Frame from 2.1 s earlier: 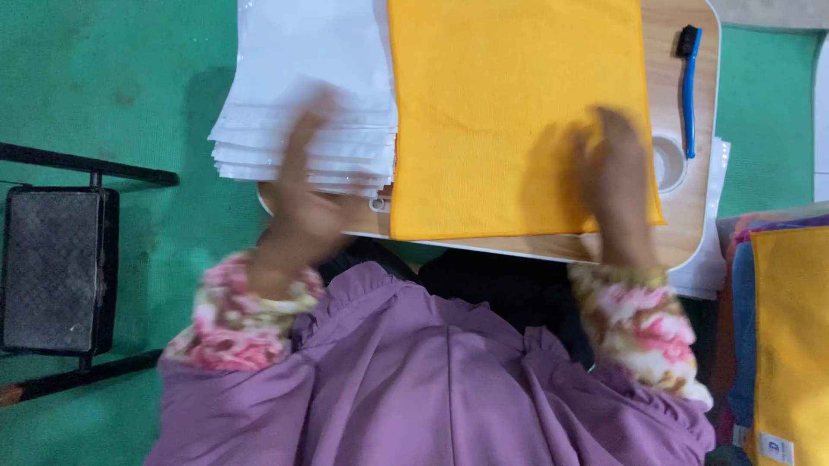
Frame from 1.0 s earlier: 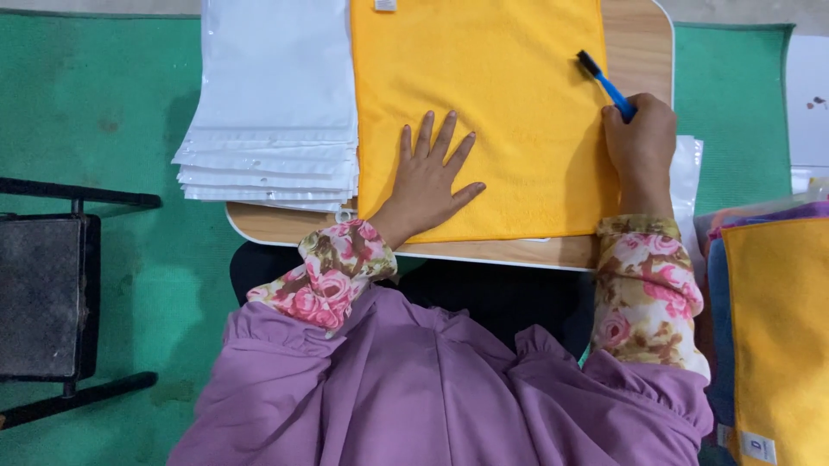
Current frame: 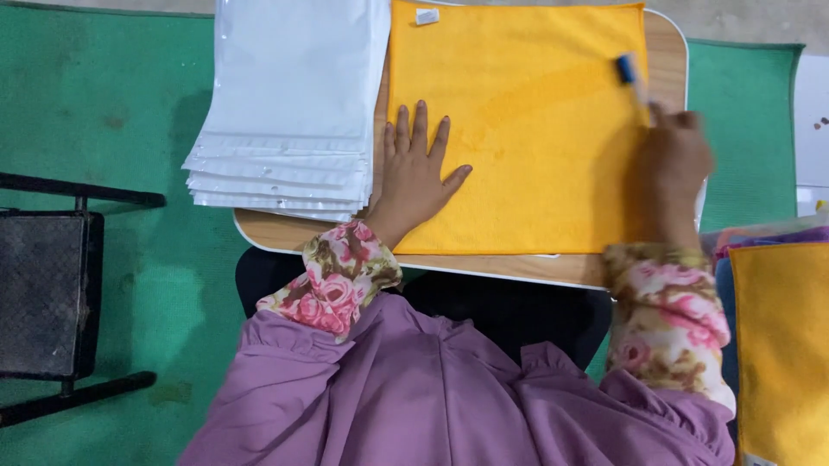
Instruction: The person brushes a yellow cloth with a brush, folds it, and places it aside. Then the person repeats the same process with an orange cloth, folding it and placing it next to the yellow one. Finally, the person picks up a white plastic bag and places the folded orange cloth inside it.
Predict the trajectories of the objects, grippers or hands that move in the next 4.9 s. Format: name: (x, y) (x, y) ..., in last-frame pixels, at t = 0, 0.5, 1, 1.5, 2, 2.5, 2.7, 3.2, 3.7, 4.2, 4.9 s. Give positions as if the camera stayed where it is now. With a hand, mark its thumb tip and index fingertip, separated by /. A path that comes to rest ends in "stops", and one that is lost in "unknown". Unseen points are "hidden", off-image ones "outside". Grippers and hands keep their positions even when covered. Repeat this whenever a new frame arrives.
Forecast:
blue brush with black bristles: (644, 106) (512, 108) (472, 100) (574, 59) (679, 69) (478, 167) (613, 157) (471, 190) (551, 191) (655, 216) (641, 239)
left hand: (469, 167)/(445, 116) (460, 129)/(431, 86) (460, 125)/(431, 84) (456, 130)/(432, 91) (460, 127)/(430, 84) (445, 188)/(421, 144) (444, 187)/(421, 144) (444, 186)/(422, 141) (435, 182)/(422, 140) (431, 185)/(422, 142) (430, 215)/(429, 171)
right hand: (656, 131)/(649, 106) (535, 143)/(520, 112) (501, 134)/(486, 109) (593, 118)/(583, 88) (690, 106)/(690, 81) (506, 212)/(493, 176) (620, 192)/(621, 162) (500, 239)/(483, 199) (568, 252)/(560, 203) (655, 260)/(658, 230) (647, 287)/(644, 257)

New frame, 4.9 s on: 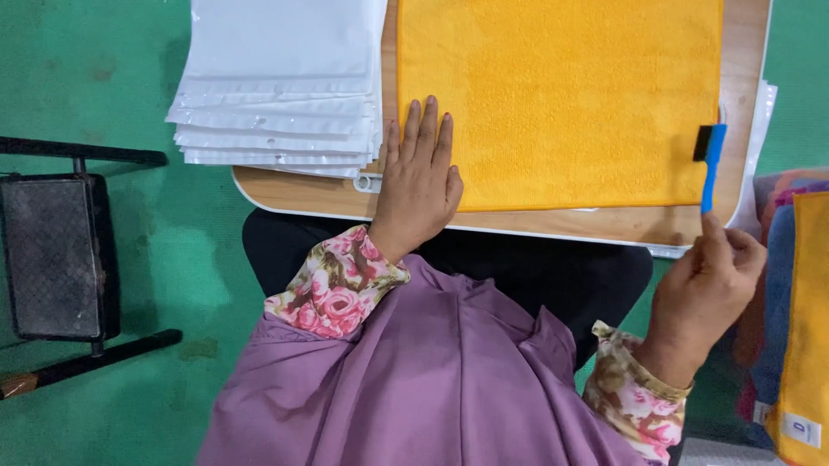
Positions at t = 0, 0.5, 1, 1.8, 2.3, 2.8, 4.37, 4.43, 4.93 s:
yellow cloth: (558, 54) (558, 54) (558, 54) (558, 54) (556, 51) (554, 147) (650, 28) (655, 26) (619, 94)
blue brush with black bristles: (709, 192) (632, 223) (542, 195) (772, 59) (777, 104) stops
left hand: (451, 168)/(450, 115) (450, 167)/(448, 113) (453, 172)/(448, 120) (446, 208)/(439, 196) (424, 196)/(421, 198) (357, 243)/(376, 229) outside (405, 1)/outside (376, 61)/(375, 17)
right hand: (706, 247)/(706, 212) (645, 270)/(643, 240) (562, 227)/(541, 204) (733, 136)/(741, 128) (716, 184)/(713, 178) outside/(823, 254) unknown

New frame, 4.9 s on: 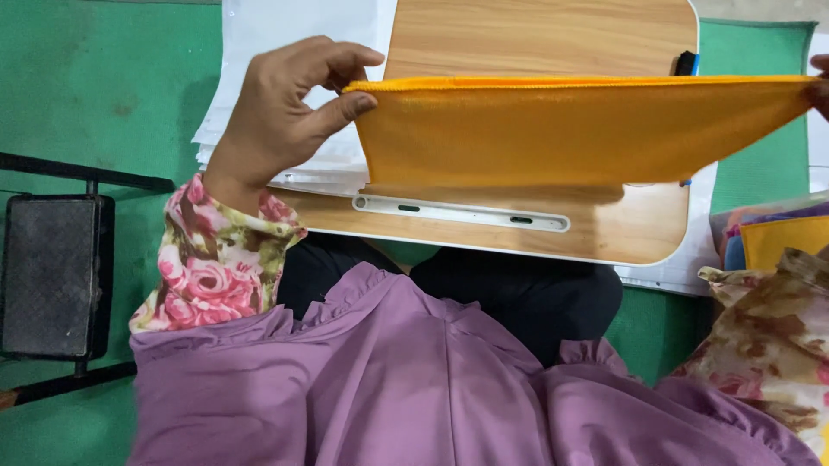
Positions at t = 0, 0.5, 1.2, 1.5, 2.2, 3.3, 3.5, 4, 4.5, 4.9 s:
yellow cloth: (563, 127) (496, 72) (528, 129) (539, 128) (529, 128) stops
blue brush with black bristles: (692, 71) (692, 71) (692, 71) (692, 71) (689, 109) (533, 34) (548, 46) (526, 43) (591, 6) (625, 51)
left hand: (376, 95)/(377, 64) (426, 224)/(447, 219) (517, 214)/(520, 176) (497, 203)/(496, 150) (442, 163)/(459, 141) (493, 155)/(486, 106) stops

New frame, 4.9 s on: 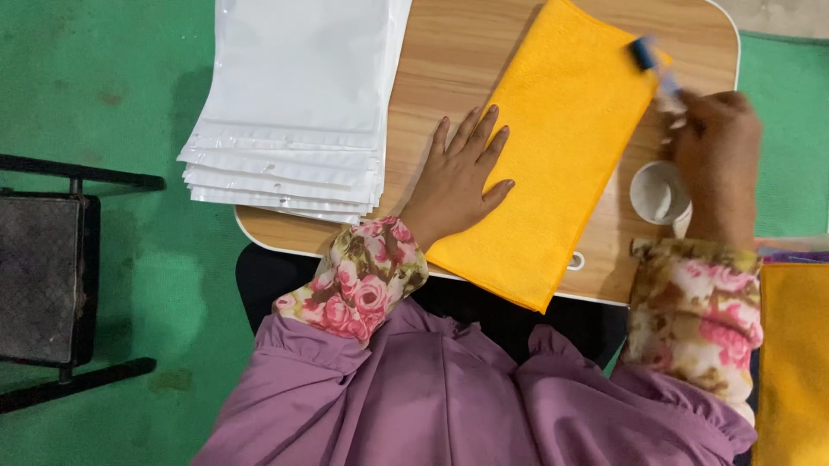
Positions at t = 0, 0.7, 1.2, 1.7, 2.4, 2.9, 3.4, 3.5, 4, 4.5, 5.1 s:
yellow cloth: (549, 153) (549, 153) (549, 153) (553, 156) (526, 142) (526, 143) (521, 151) stops
blue brush with black bristles: (672, 91) (625, 153) (708, 127) (703, 134) (691, 129) (566, 172) (600, 184) (528, 184) (593, 162) (617, 151) (603, 117)
left hand: (512, 183)/(506, 129) (513, 182)/(507, 128) (512, 183)/(507, 128) (528, 177)/(528, 118) (499, 150)/(490, 101) (487, 178)/(485, 130) (475, 169)/(471, 120) stops
right hand: (690, 128)/(674, 95) (659, 182)/(642, 152) (717, 158)/(716, 127) (658, 131)/(666, 101) (686, 132)/(706, 126) (592, 197)/(584, 164) (610, 223)/(606, 183) (554, 219)/(547, 182) (598, 205)/(600, 160) (610, 182)/(622, 141) (605, 153)/(607, 113)

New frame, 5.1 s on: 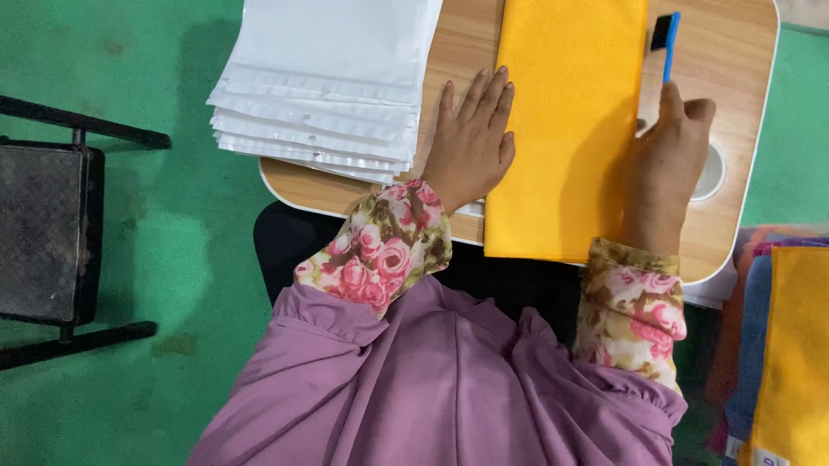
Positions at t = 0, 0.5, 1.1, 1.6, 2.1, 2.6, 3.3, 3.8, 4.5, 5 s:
blue brush with black bristles: (667, 78) (664, 48) (675, 78) (567, 192) (549, 185) (542, 217) (609, 238) (617, 250) (724, 91) (726, 96)
left hand: (513, 134)/(511, 84) (513, 133)/(512, 83) (513, 134)/(514, 85) (510, 188)/(505, 137) (508, 190)/(501, 131) (507, 188)/(504, 136) (505, 188)/(505, 136) (505, 188)/(505, 137) (507, 190)/(507, 139) (500, 283)/(541, 212)
right hand: (648, 123)/(654, 82) (655, 76)/(651, 58) (688, 122)/(676, 86) (583, 238)/(583, 205) (566, 233)/(565, 200) (570, 260)/(561, 228) (620, 282)/(615, 252) (630, 290)/(629, 263) (717, 131)/(723, 102) (711, 119)/(765, 87)

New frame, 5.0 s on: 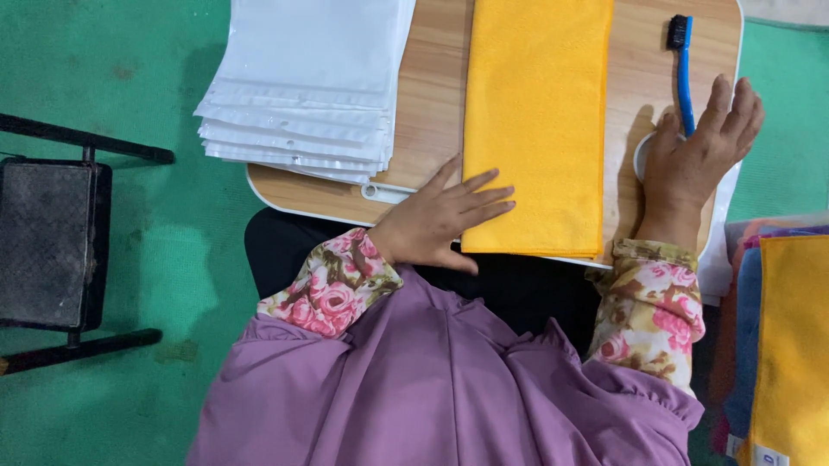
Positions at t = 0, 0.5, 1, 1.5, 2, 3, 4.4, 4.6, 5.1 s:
yellow cloth: (536, 111) (537, 102) (536, 142) (540, 122) (539, 122) (542, 118) (539, 119) (536, 129) (532, 151)
left hand: (478, 276)/(512, 205) (479, 223)/(499, 210) (475, 193)/(485, 171) (475, 170)/(486, 126) (476, 165)/(477, 119) (534, 170)/(525, 120) (548, 174)/(549, 127) (522, 136)/(516, 106) (482, 121)/(480, 116)
right hand: (677, 111)/(722, 77) (588, 255)/(591, 171) (609, 218)/(603, 211) (605, 135)/(610, 117) (605, 137)/(638, 101) (536, 151)/(547, 109) (576, 71)/(561, 27) (577, 99)/(559, 74) (543, 162)/(542, 154)

